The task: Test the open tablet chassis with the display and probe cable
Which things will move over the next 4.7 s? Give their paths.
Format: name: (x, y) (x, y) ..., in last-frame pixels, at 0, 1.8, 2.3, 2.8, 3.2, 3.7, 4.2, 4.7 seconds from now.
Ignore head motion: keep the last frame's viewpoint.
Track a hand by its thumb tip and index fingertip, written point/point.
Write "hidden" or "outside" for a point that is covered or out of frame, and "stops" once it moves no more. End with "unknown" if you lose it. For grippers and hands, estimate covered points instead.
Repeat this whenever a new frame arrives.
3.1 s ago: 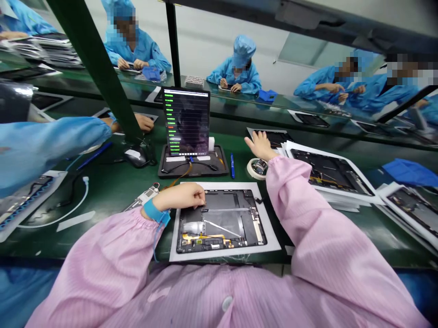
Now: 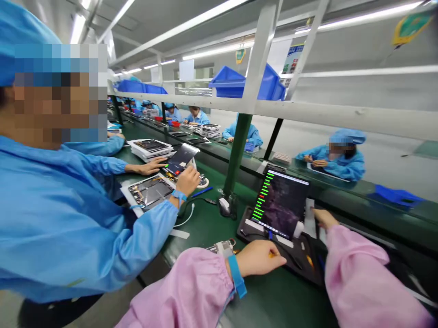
open tablet chassis on white sheet: hidden hidden (363, 213) outside outside outside stops
orange flex ribbon cable: (273, 254) (268, 258) hidden hidden hidden (240, 257) stops
left hand: (287, 262)/(281, 263) (282, 264)/(280, 267) (284, 259)/(281, 263) (271, 244)/(273, 246) (290, 295)/(288, 294) (275, 312)/(280, 321) (275, 319)/(278, 326) (282, 326)/outside

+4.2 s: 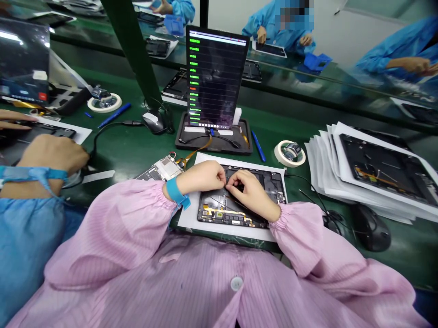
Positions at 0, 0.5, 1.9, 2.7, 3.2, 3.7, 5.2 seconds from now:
black probe cable: hidden (319, 206) (319, 206) (312, 204) (307, 203) (301, 209) (298, 211)
left hand: (221, 184)/(224, 186) (225, 186)/(224, 188) (228, 123)/(224, 99) (261, 172)/(254, 170) (264, 172)/(255, 172) (266, 175)/(258, 176) (266, 175)/(258, 177)
right hand: (228, 186)/(230, 187) (229, 186)/(231, 187) (234, 182)/(231, 182) (305, 194)/(305, 192) (308, 205)/(296, 201) (300, 210)/(296, 191) (305, 213)/(292, 209)

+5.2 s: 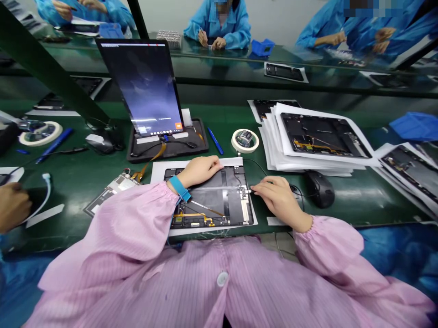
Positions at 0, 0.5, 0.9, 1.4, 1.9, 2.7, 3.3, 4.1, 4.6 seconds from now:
left hand: (223, 166)/(218, 169) (222, 166)/(218, 168) (223, 161)/(220, 159) (137, 131)/(138, 126) (136, 133)/(136, 124) (166, 131)/(164, 109) (202, 148)/(206, 144) (175, 124)/(171, 104) (220, 166)/(216, 167)

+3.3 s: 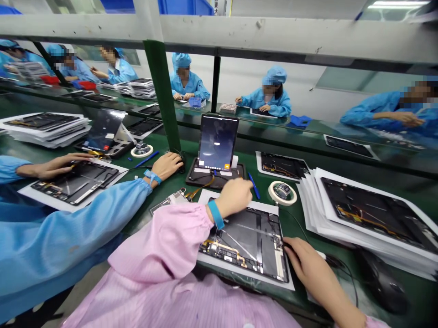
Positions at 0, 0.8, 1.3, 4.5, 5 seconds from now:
black computer mouse: (383, 282) (383, 282) (383, 282) hidden (374, 276)
left hand: (245, 190)/(247, 187) (228, 167)/(229, 153) (256, 211)/(252, 211) (255, 209)/(249, 209) (256, 212)/(248, 211)

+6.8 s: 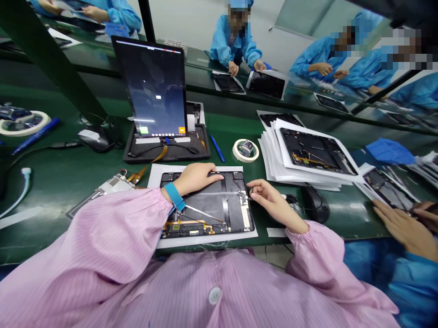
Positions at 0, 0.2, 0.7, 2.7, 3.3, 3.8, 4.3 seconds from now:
left hand: (224, 177)/(214, 176) (224, 177)/(214, 176) (224, 177)/(214, 176) (225, 175)/(215, 173) (224, 176)/(215, 174) (223, 176)/(213, 175) (180, 132)/(180, 132)

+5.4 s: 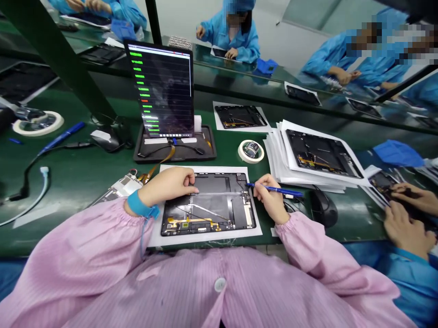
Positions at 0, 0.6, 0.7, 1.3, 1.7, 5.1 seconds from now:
blue pen: (275, 190) (269, 192) (269, 192) (255, 180) (220, 144) hidden
orange flex ribbon cable: (151, 174) (151, 174) (151, 174) (151, 174) (151, 174) (166, 136)
left hand: (198, 190)/(190, 185) (196, 193)/(188, 189) (197, 194)/(188, 189) (197, 197)/(185, 194) (187, 191)/(187, 195) (163, 135)/(165, 137)
right hand: (254, 182)/(258, 185) (248, 184)/(251, 188) (249, 184)/(251, 188) (242, 170)/(241, 164) (252, 144)/(251, 143) unknown

